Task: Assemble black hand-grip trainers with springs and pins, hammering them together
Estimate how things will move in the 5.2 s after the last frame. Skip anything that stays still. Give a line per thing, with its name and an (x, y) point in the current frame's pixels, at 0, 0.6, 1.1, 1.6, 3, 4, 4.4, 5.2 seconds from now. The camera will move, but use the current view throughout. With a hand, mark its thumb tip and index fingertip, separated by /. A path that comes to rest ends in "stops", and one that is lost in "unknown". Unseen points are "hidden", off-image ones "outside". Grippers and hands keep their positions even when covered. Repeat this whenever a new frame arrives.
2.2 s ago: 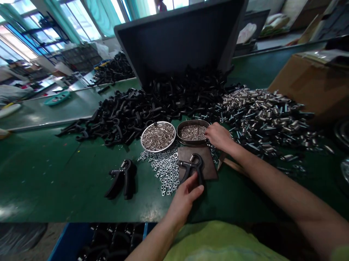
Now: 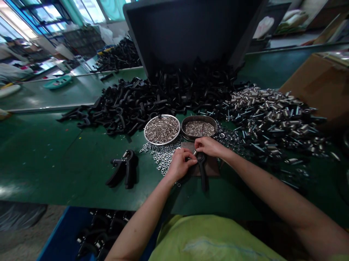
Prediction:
black hand-grip trainer: (198, 164) (199, 162) (199, 162) (198, 163) (129, 167) (119, 166) stops
wooden-handled hammer: hidden (252, 176) (226, 165) (228, 166) hidden (264, 182) stops
black plastic grip handle: hidden hidden hidden hidden hidden (175, 108) (146, 147) (168, 158)
steel coil spring: hidden hidden hidden hidden hidden hidden (241, 104) (207, 167)
left hand: (196, 161)/(195, 160) (197, 161)/(196, 159) (197, 162)/(194, 157) (195, 165)/(189, 159) (130, 148)/(129, 146) (167, 100)/(172, 103) (157, 144)/(156, 143) (177, 158)/(176, 154)
right hand: (197, 150)/(196, 150) (246, 175)/(249, 172) (222, 160)/(214, 150) (226, 161)/(218, 150) unknown

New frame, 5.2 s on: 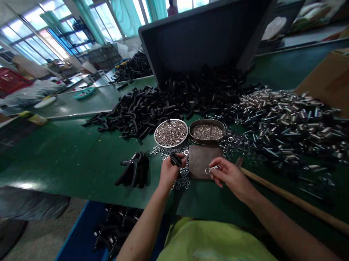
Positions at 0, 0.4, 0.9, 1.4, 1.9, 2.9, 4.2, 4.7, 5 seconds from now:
black plastic grip handle: (176, 160) (191, 175) (203, 184) (208, 184) (199, 183) (207, 180) (194, 172) (193, 170) (193, 163)
steel coil spring: (214, 169) (209, 169) (213, 166) (214, 171) (206, 165) (215, 164) (189, 155) (188, 155) (193, 149)
adjusting screw with black knob: hidden hidden hidden hidden hidden (226, 134) (200, 165) (201, 165) (203, 164)
left hand: (185, 160)/(184, 157) (205, 176)/(205, 172) (214, 176)/(209, 176) (223, 191)/(216, 185) (208, 175)/(207, 178) (213, 169)/(214, 179) (193, 159)/(194, 161) (192, 160)/(193, 163) (205, 167)/(188, 158)
right hand: (210, 169)/(210, 166) (206, 169)/(205, 167) (209, 169)/(206, 164) (210, 174)/(208, 170) (234, 157)/(233, 158) (229, 136)/(226, 137) (201, 161)/(206, 170) (201, 166)/(198, 162) (203, 158)/(202, 163)

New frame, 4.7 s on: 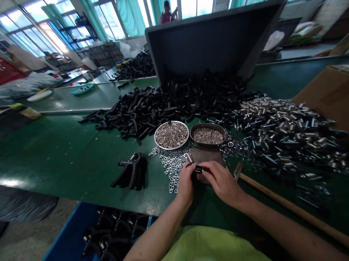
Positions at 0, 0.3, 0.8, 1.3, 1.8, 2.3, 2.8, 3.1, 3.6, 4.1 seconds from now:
black plastic grip handle: (195, 174) (195, 167) (201, 173) (201, 172) (201, 175) (202, 175) (203, 175) (202, 172) (197, 174) (199, 174)
steel coil spring: (190, 158) (195, 153) hidden hidden hidden (206, 164) (206, 164) (206, 163) (196, 156) (199, 156)
adjusting screw with black knob: (203, 170) (205, 168) hidden hidden hidden hidden hidden hidden (189, 162) (193, 163)
left hand: (194, 164)/(195, 167) (206, 171)/(190, 162) (207, 181)/(200, 167) (208, 183)/(200, 167) (208, 182)/(200, 169) (207, 183)/(204, 164) (208, 183)/(205, 164) (210, 179)/(203, 162) (186, 158)/(196, 162) (191, 159)/(199, 164)
right hand: (204, 170)/(200, 166) (205, 162)/(204, 167) (178, 138)/(178, 140) (188, 140)/(185, 141) (202, 166)/(198, 168) (203, 139)/(199, 138) (202, 141)/(201, 141) (204, 133)/(203, 133) (206, 159)/(206, 159) (205, 161)/(206, 162)

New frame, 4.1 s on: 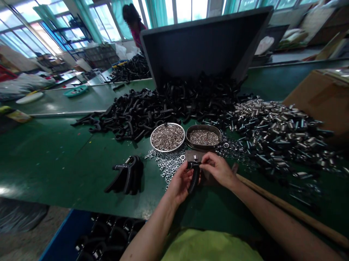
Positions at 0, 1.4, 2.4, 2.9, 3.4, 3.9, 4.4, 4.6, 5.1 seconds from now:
wooden-handled hammer: (274, 199) (233, 183) (257, 189) (279, 206) stops
black plastic grip handle: (195, 176) (199, 176) (198, 173) (208, 178) (211, 185) (211, 183) (213, 198) (213, 203) (207, 194)
steel coil spring: (195, 158) hidden (204, 165) (210, 159) (208, 164) (205, 160) (208, 166) (204, 169) (197, 169)
black hooked grip handle: hidden hidden hidden hidden hidden (168, 153) (194, 177) (194, 179) (189, 177)
adjusting screw with black knob: (189, 165) hidden hidden hidden hidden hidden (231, 186) (225, 187) (212, 179)
left hand: (187, 161)/(195, 166) (205, 186)/(199, 170) (206, 183)/(197, 169) (197, 169)/(197, 159) unknown
right hand: (201, 163)/(201, 164) (227, 178)/(217, 169) (242, 183)/(235, 171) (209, 168)/(205, 166) (209, 170)/(207, 170) (212, 163)/(208, 164) (217, 177)/(214, 180) (211, 179)/(209, 183) (212, 168)/(209, 174)

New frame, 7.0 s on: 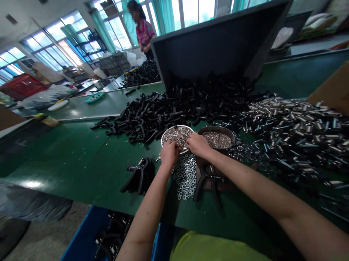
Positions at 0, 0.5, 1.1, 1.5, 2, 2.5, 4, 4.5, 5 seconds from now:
wooden-handled hammer: hidden hidden hidden hidden (273, 193) (268, 216) (259, 179) (259, 179) hidden
black plastic grip handle: (214, 188) (214, 188) (215, 190) (215, 190) (215, 190) (215, 190) (199, 180) (202, 183) (202, 183)
black hooked grip handle: (202, 176) (202, 176) (202, 178) (204, 174) (205, 172) (203, 176) (219, 185) stops
adjusting screw with black knob: (222, 179) (222, 179) (221, 179) (222, 179) (224, 180) (225, 180) hidden hidden (199, 172)
left hand: (179, 148)/(179, 148) (178, 141)/(176, 144) (203, 173)/(200, 176) (209, 172)/(206, 174) (213, 176)/(210, 177) (204, 181)/(201, 178) (211, 177)/(210, 168) (211, 141)/(210, 140) (211, 139)/(210, 139)
right hand: (188, 145)/(189, 147) (185, 139)/(186, 138) (213, 160)/(209, 158) (222, 168)/(219, 162) (252, 177)/(245, 171) (254, 186)/(246, 182) (213, 141)/(213, 142) (224, 136)/(220, 135) (216, 162)/(216, 163)

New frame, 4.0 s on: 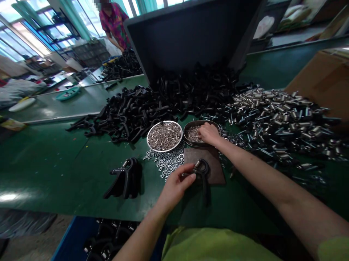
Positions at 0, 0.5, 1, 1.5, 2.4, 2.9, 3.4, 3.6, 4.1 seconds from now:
wooden-handled hammer: (240, 174) (240, 174) hidden hidden hidden (256, 182) (242, 186) (235, 182) (232, 194)
black plastic grip handle: (187, 176) (190, 180) (190, 180) (190, 180) (187, 188) (186, 187) (186, 187) (191, 173) (190, 175)
left hand: (196, 174)/(196, 165) (198, 135)/(197, 135) (198, 134)/(197, 134) (193, 143)/(189, 146) (202, 173)/(198, 172) (201, 174)/(197, 171) (201, 174)/(196, 168) (201, 177)/(193, 168) (192, 183)/(192, 183)
right hand: (200, 135)/(200, 137) (210, 130)/(206, 129) (203, 157)/(202, 158) (201, 159)/(200, 160) (229, 171)/(227, 167) (250, 179)/(244, 169) (232, 175)/(223, 161) (228, 175)/(219, 166) (232, 189)/(219, 175)

